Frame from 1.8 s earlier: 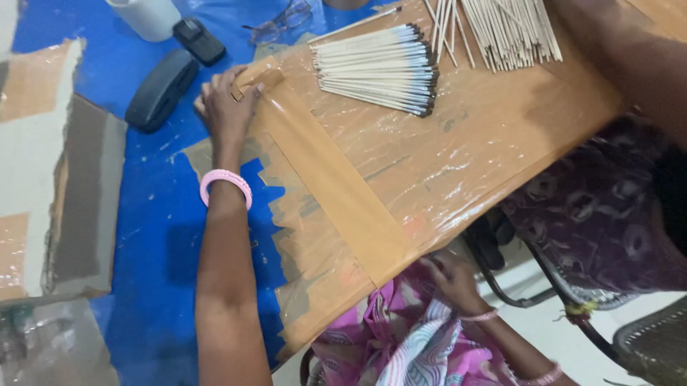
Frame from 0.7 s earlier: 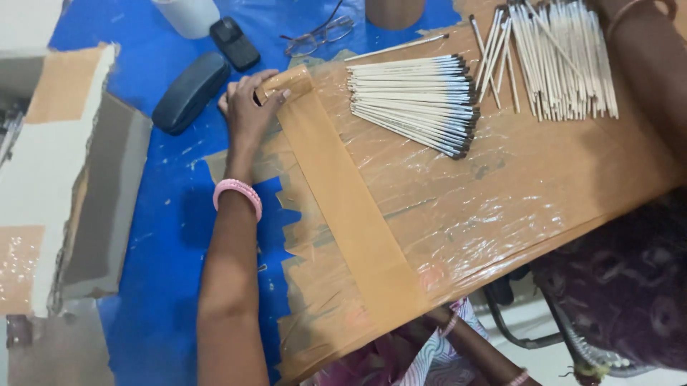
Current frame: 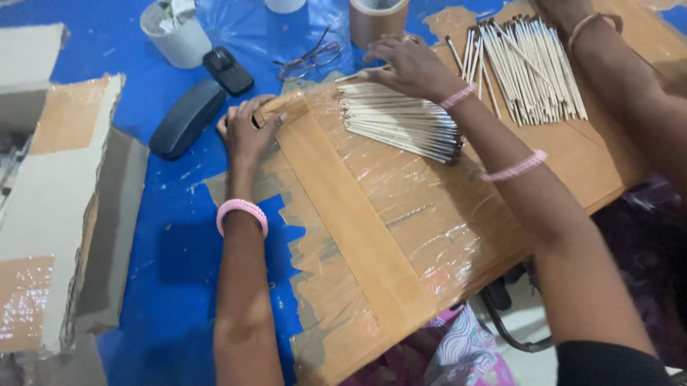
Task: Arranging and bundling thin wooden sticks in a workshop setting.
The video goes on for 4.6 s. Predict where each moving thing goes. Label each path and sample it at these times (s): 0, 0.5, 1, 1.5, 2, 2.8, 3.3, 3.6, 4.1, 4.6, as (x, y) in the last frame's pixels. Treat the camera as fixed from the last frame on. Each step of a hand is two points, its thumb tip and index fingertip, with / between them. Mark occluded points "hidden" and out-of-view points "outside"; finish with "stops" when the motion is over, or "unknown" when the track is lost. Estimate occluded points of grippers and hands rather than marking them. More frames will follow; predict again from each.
bundle of thin wooden brushes with dark tips: (401, 122) (408, 115) (333, 179) (261, 144) (457, 351) (285, 167) (407, 270) (446, 267) (347, 195) (354, 233)
left hand: (285, 119)/(272, 100) (283, 114)/(273, 97) (273, 113)/(262, 90) (273, 115)/(258, 98) (259, 113)/(249, 96) (265, 113)/(253, 97) (272, 110)/(259, 88) (263, 116)/(249, 95) (262, 111)/(247, 92) (261, 107)/(247, 87)
right hand: (364, 78)/(368, 58) (349, 138)/(361, 113) (339, 155)/(346, 121) (231, 98)/(241, 70) outside/(450, 351) (261, 149)/(271, 137) (383, 281)/(397, 266) (402, 261)/(411, 257) (339, 176)/(357, 170) (352, 211)/(349, 195)

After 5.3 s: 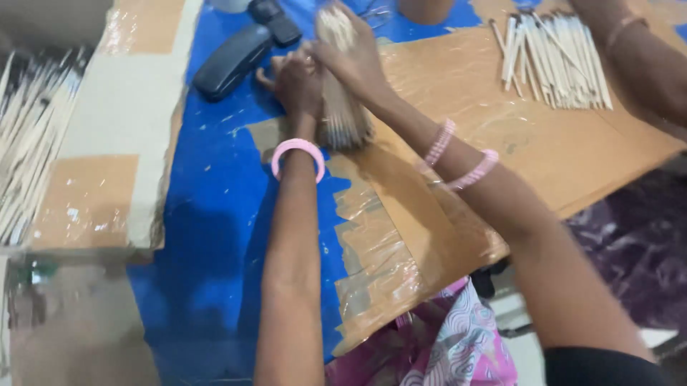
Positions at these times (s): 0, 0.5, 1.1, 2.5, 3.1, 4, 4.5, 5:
bundle of thin wooden brushes with dark tips: (342, 80) (573, 333) (550, 220) (354, 152) (392, 246) (499, 202) (496, 228) (352, 80)
left hand: (322, 60)/(309, 52) (316, 62)/(309, 39) (315, 65)/(306, 42) (327, 62)/(321, 36) (317, 63)/(307, 37) (323, 60)/(313, 35) (319, 63)/(309, 41) (318, 57)/(303, 46)
right hand: (313, 44)/(323, 24) (539, 371)/(549, 354) (489, 231)/(511, 225) (344, 151)/(345, 145) (387, 275)/(364, 254) (461, 217)/(472, 206) (524, 234)/(544, 225) (322, 39)/(328, 21)

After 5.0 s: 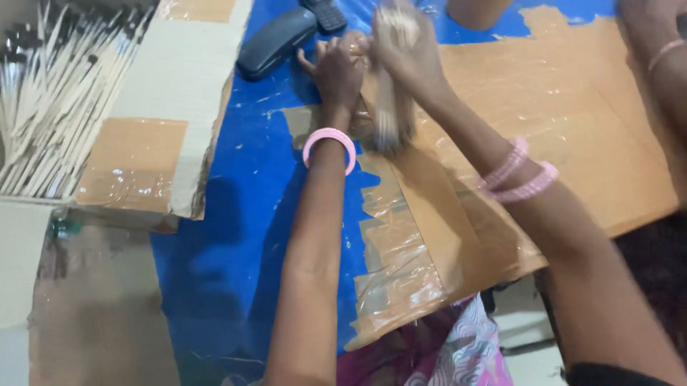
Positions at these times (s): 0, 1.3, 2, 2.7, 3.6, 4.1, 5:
bundle of thin wooden brushes with dark tips: (394, 77) (415, 160) (508, 247) (407, 113) (503, 204) (510, 107) (500, 100)
left hand: (359, 53)/(346, 40) (367, 50)/(361, 28) (365, 57)/(359, 37) (363, 59)/(356, 33) (370, 63)/(366, 36) (381, 69)/(375, 37) (65, 109)/(23, 78)
right hand: (370, 33)/(379, 16) (417, 116)/(412, 125) (511, 246)/(520, 237) (394, 77)/(411, 56) (511, 206)/(515, 186) (452, 130)/(461, 79) (456, 121)/(454, 103)

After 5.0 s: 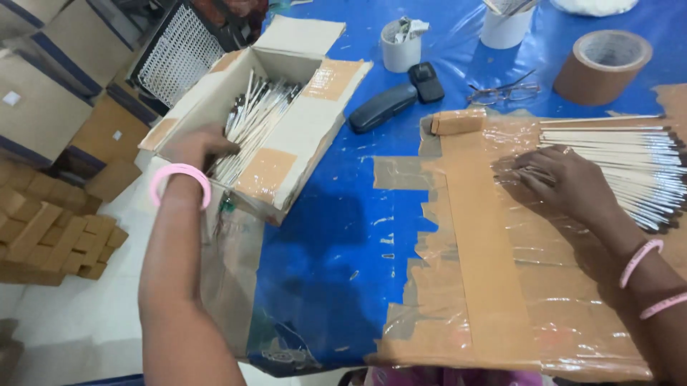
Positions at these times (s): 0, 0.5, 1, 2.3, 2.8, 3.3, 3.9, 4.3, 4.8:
bundle of thin wooden brushes with dark tips: (253, 123) (253, 123) (257, 116) (322, 146) (421, 188) (579, 204) (580, 207) (585, 202) (510, 201)
left hand: (237, 151)/(225, 134) (243, 102)/(251, 110) (261, 125)/(250, 115) (375, 181)/(350, 156) (437, 232)/(441, 223) (548, 250)/(547, 209) (575, 240)/(565, 194) (560, 247)/(561, 197) (495, 196)/(521, 217)
right hand: (524, 180)/(522, 163) (519, 174)/(527, 162) (525, 170)/(532, 160) (531, 176)/(531, 168) (516, 190)/(501, 170) (577, 207)/(578, 180) (568, 198)/(591, 189) (583, 194)/(602, 187) (488, 288)/(496, 278)

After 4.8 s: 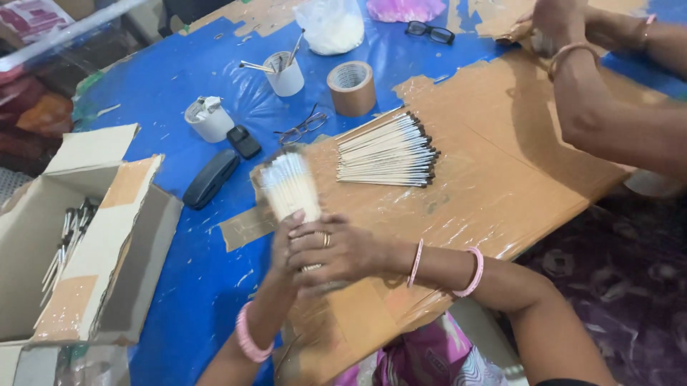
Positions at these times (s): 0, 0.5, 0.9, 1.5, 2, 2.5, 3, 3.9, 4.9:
bundle of thin wooden brushes with dark tips: (297, 212) (245, 250) (252, 247) (248, 243) (250, 238) (250, 238) (263, 233) (235, 237) (255, 244)
left hand: (300, 212)/(329, 218) (274, 273)/(257, 256) (292, 280)/(285, 258) (286, 265)/(277, 253) (285, 263)/(271, 249) (280, 264)/(267, 244) (278, 260)/(264, 244) (265, 254)/(259, 244) (270, 265)/(258, 248)
right hand: (303, 287)/(297, 277) (246, 286)/(234, 219) (216, 264)/(218, 201) (245, 251)/(228, 225) (250, 243)/(244, 226) (251, 240)/(242, 222) (254, 218)/(258, 206) (248, 259)/(245, 243) (263, 249)/(253, 238)

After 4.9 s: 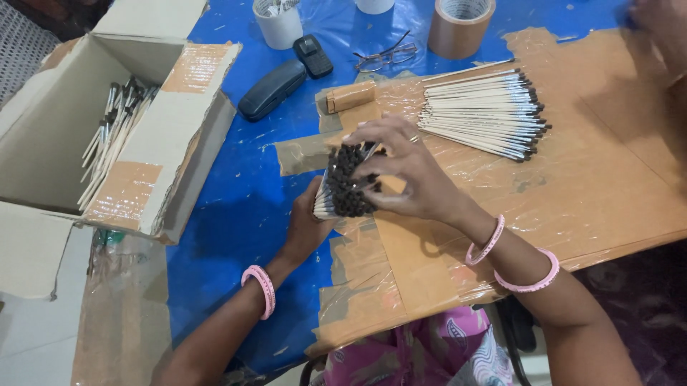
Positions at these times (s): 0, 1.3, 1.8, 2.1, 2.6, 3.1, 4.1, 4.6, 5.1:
bundle of thin wooden brushes with dark tips: (346, 184) (303, 175) (344, 188) (311, 172) (305, 175) (291, 170) (310, 180) (327, 173) (350, 190)
single thin wooden brush: hidden hidden hidden hidden (371, 129) (380, 188) (347, 176) (382, 192) hidden
left hand: (347, 209)/(339, 187) (332, 199)/(329, 185) (349, 211)/(342, 180) (345, 201)/(339, 188) (333, 196)/(338, 183) (329, 195)/(326, 188) (332, 206)/(341, 185) (336, 207)/(331, 184) (340, 205)/(338, 180)
right hand: (365, 196)/(360, 181) (360, 194)/(363, 187) (367, 180)/(363, 166) (365, 160)/(360, 144) (390, 155)/(389, 144) (361, 188)/(351, 183) (353, 227)/(345, 218) (355, 206)/(359, 194) (364, 188)/(360, 180)

